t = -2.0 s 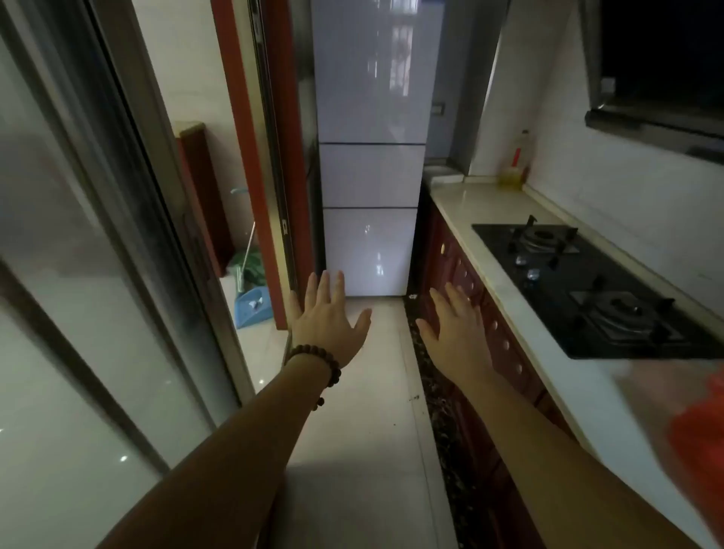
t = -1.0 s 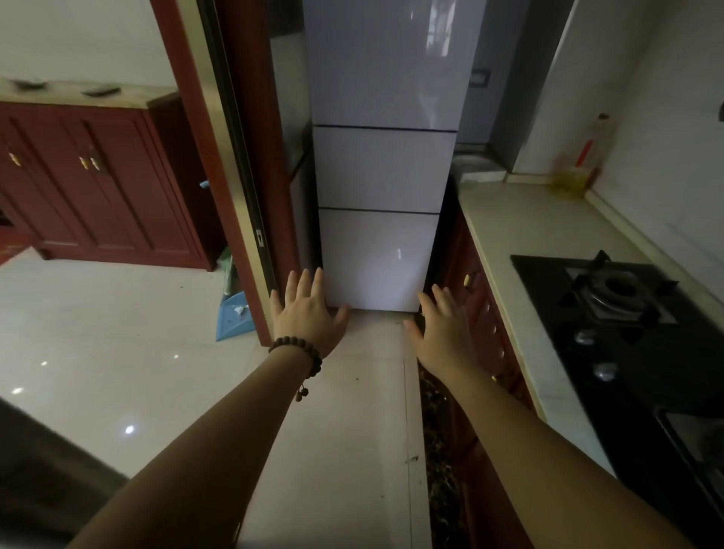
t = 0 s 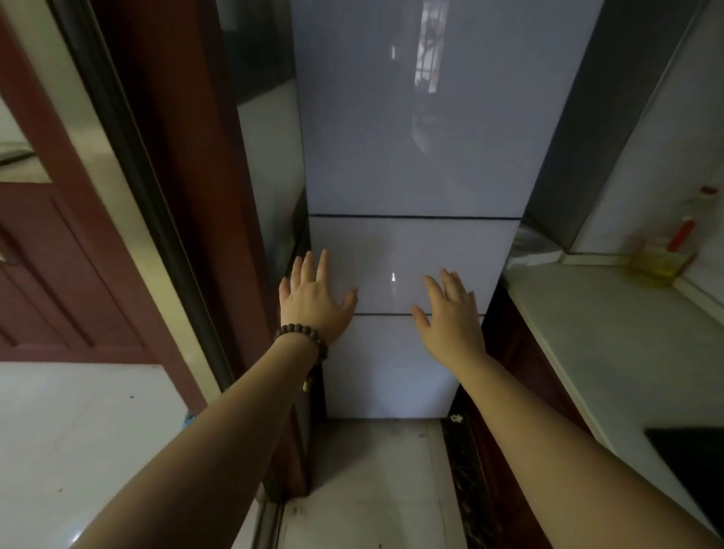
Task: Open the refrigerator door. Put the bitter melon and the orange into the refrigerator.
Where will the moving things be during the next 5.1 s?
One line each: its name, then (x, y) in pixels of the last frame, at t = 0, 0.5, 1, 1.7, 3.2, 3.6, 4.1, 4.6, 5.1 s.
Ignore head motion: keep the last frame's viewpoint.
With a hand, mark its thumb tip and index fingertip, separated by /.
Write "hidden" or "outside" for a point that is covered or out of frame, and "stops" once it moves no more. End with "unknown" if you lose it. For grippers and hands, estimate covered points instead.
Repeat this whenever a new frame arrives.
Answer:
white upper refrigerator door: (430, 102) (430, 102) (430, 102) (419, 96) (715, 116) outside outside stops
left hand: (354, 283)/(323, 245) (351, 214)/(322, 188) (343, 155)/(294, 144) (345, 180)/(307, 183) (630, 300)/(645, 255) (723, 314)/outside outside outside unknown
right hand: (416, 306)/(427, 276) (392, 230)/(401, 210) (393, 209)/(401, 190) (408, 237)/(418, 208) outside outside outside unknown

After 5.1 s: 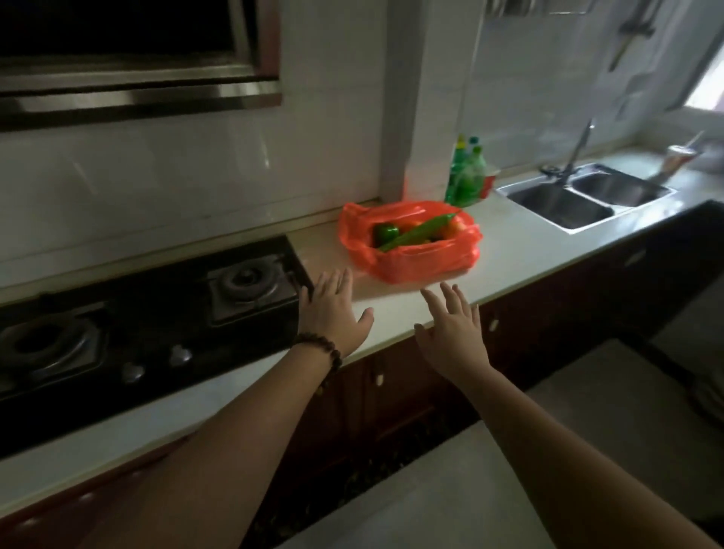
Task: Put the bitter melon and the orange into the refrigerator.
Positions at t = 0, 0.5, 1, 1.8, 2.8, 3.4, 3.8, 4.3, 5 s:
green bitter melon: (416, 233) (416, 233) (416, 233) (425, 226) (247, 270) hidden hidden hidden hidden
orange: (452, 228) (452, 228) (452, 228) (450, 231) (304, 261) outside hidden hidden hidden
left hand: (371, 302)/(346, 263) (435, 266)/(412, 236) (429, 224)/(413, 205) (421, 236)/(410, 225) (284, 290)/(244, 299) unknown
right hand: (415, 320)/(425, 281) (481, 286)/(487, 256) (461, 229)/(467, 211) (446, 234)/(451, 217) (311, 276)/(286, 242) outside unknown

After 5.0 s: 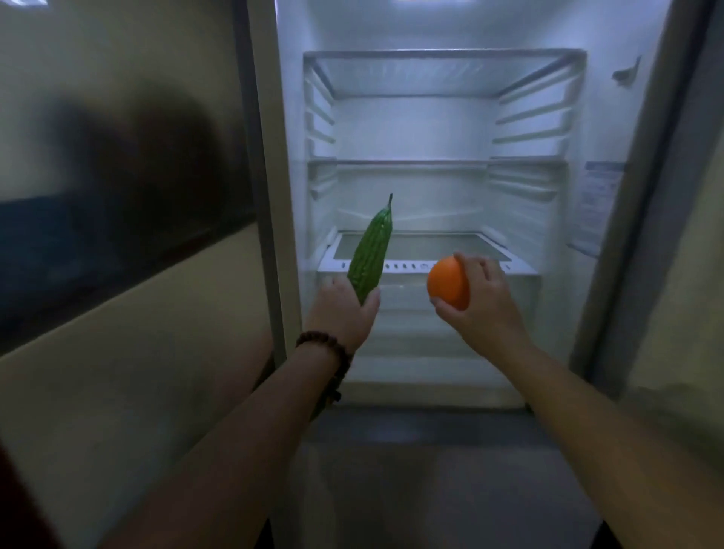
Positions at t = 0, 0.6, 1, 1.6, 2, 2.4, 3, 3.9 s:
green bitter melon: (369, 256) (372, 212) (371, 227) (350, 223) (350, 235) stops
orange: (450, 283) (447, 228) (437, 225) (426, 227) (430, 229) (450, 241) (464, 274) (450, 280)
clear plastic crisper drawer: (419, 334) (419, 334) (419, 334) (419, 334) (419, 334) (419, 334) (427, 332) (447, 361)
left hand: (377, 287)/(352, 292) (382, 223)/(361, 215) (380, 235)/(364, 215) (343, 245)/(347, 239) (385, 255)/(381, 238) (398, 299)/(402, 323) (350, 301)/(378, 327) (387, 367)/(396, 396)
right hand: (432, 300)/(457, 250) (433, 238)/(450, 202) (424, 236)/(437, 202) (414, 239)/(425, 202) (419, 241)/(429, 201) (434, 253)/(449, 211) (444, 288)/(461, 243) (433, 309)/(447, 246)

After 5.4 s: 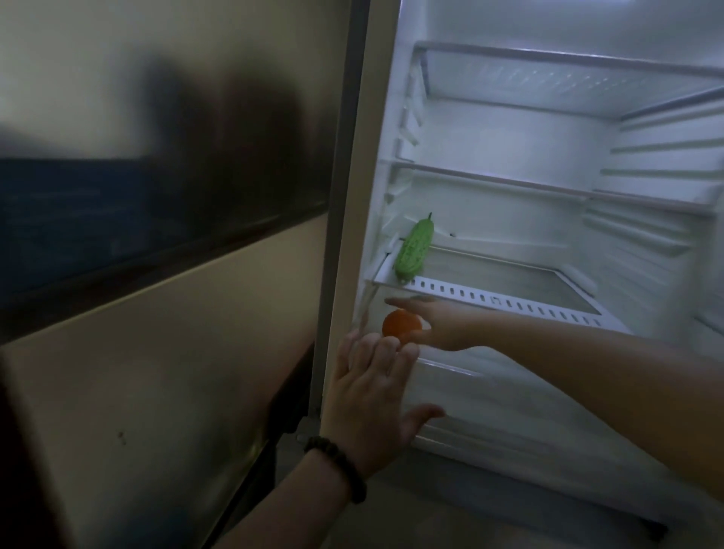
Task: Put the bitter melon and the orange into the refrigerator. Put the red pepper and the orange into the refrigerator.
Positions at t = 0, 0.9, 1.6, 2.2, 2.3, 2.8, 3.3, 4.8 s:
left hand: (443, 407)/(412, 352) outside/(436, 426) unknown
right hand: (400, 333)/(388, 296) outside/(558, 496) unknown

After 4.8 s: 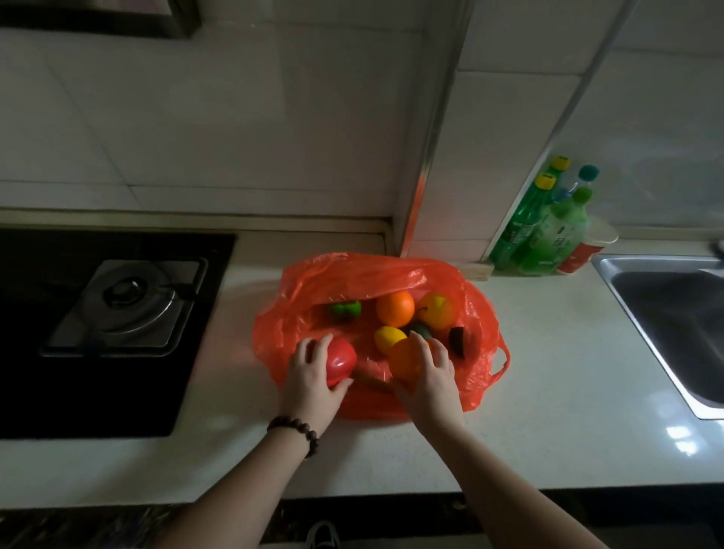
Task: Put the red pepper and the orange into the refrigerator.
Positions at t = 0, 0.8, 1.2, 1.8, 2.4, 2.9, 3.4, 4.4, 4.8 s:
orange: (407, 358) (221, 401) outside hidden hidden hidden hidden hidden hidden
red bell pepper: (337, 359) (105, 442) outside hidden hidden hidden hidden hidden hidden
left hand: (351, 379)/(332, 334) (164, 432)/(76, 403) outside unknown
right hand: (393, 379)/(413, 330) (215, 431)/(221, 353) outside unknown

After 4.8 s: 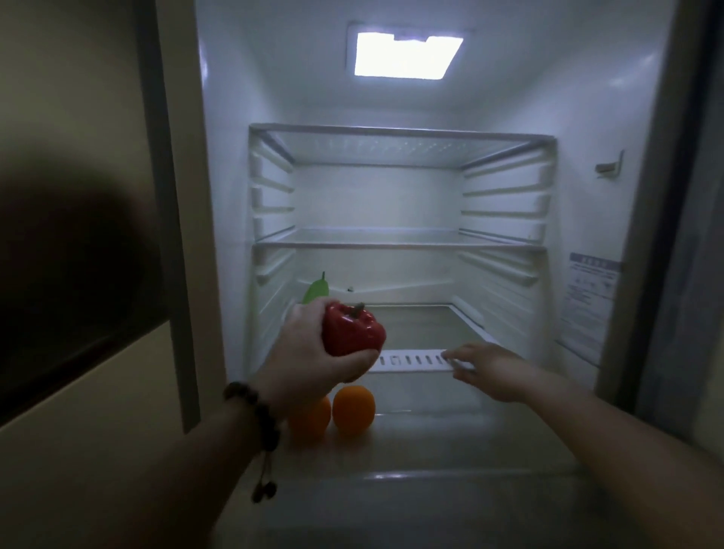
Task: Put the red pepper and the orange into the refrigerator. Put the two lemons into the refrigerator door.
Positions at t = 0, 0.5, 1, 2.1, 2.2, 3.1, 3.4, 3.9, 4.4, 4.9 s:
red bell pepper: (352, 331) (420, 296) (437, 294) (431, 297) (431, 297) hidden hidden hidden hidden hidden
left hand: (375, 358)/(347, 299) (438, 305)/(409, 276) (450, 297)/(423, 283) (447, 337)/(431, 306) (463, 345)/(445, 309) unknown
right hand: (451, 371)/(441, 352) (455, 381)/(440, 343) (459, 386)/(438, 342) (455, 372)/(457, 329) (474, 373)/(481, 324) unknown

